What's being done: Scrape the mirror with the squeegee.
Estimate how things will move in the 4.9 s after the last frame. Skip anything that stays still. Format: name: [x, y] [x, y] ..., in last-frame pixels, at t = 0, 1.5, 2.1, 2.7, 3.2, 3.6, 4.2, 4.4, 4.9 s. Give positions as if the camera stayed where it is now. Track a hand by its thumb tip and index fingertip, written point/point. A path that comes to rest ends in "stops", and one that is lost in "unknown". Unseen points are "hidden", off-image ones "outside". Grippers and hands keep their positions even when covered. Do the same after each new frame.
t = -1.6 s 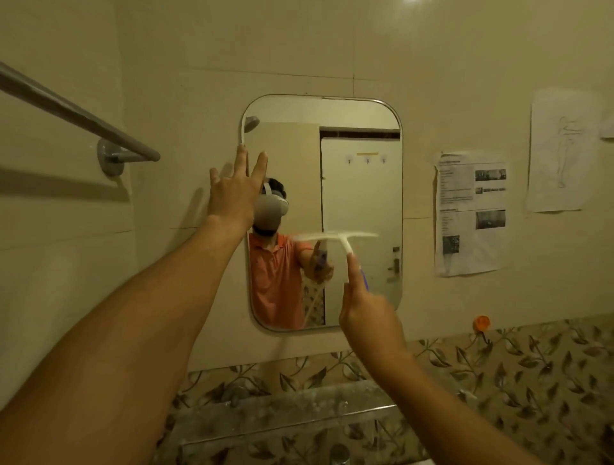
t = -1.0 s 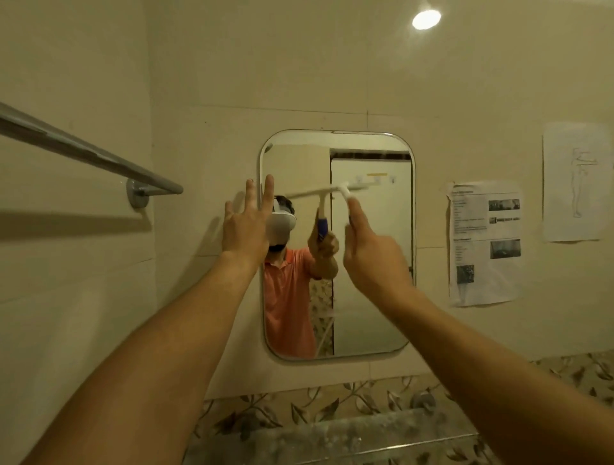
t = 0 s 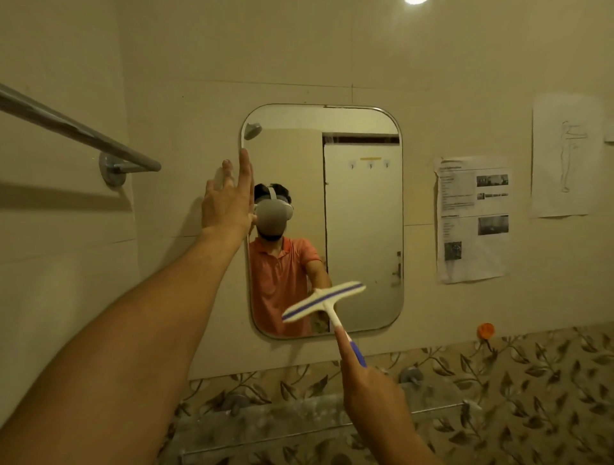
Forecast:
white squeegee with blue handle: [336, 321] [365, 298] [388, 129] [399, 207] [390, 306] [410, 138] [415, 197] [414, 260] [392, 323]
left hand: [260, 216]/[240, 149] [255, 216]/[251, 147] stops
right hand: [346, 374]/[352, 326] [359, 336]/[375, 295] [383, 148]/[392, 114] [392, 230]/[405, 196] [387, 341]/[398, 301] [406, 154]/[411, 123] [411, 220]/[421, 188] [408, 286]/[420, 254] [381, 349]/[399, 320]

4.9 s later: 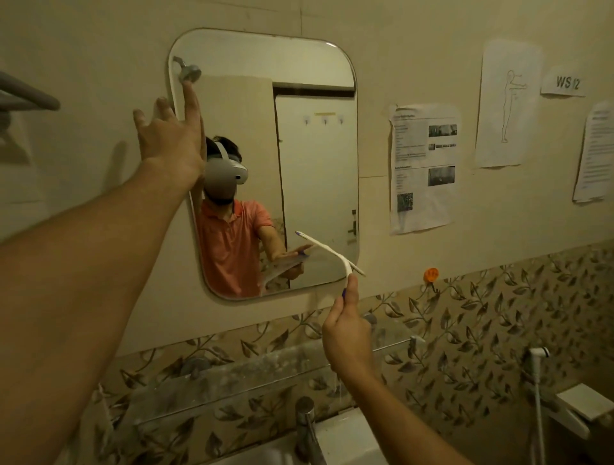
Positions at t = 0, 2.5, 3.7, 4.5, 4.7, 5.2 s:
white squeegee with blue handle: [348, 273] hidden [388, 309] [378, 250] [354, 216] [332, 160]

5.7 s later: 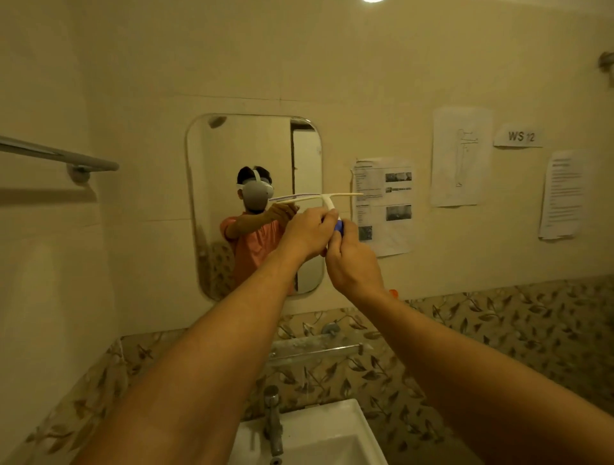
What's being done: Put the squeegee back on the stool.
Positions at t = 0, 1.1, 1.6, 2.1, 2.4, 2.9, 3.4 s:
white squeegee with blue handle: [333, 212] [468, 300] [464, 357] [460, 440] outside outside outside
left hand: [336, 208]/[336, 227] [470, 298]/[468, 317] [469, 357]/[466, 373] [465, 443]/[467, 460] outside outside outside
right hand: [335, 229]/[337, 224] [472, 319]/[479, 321] [471, 387]/[474, 382] outside outside outside outside

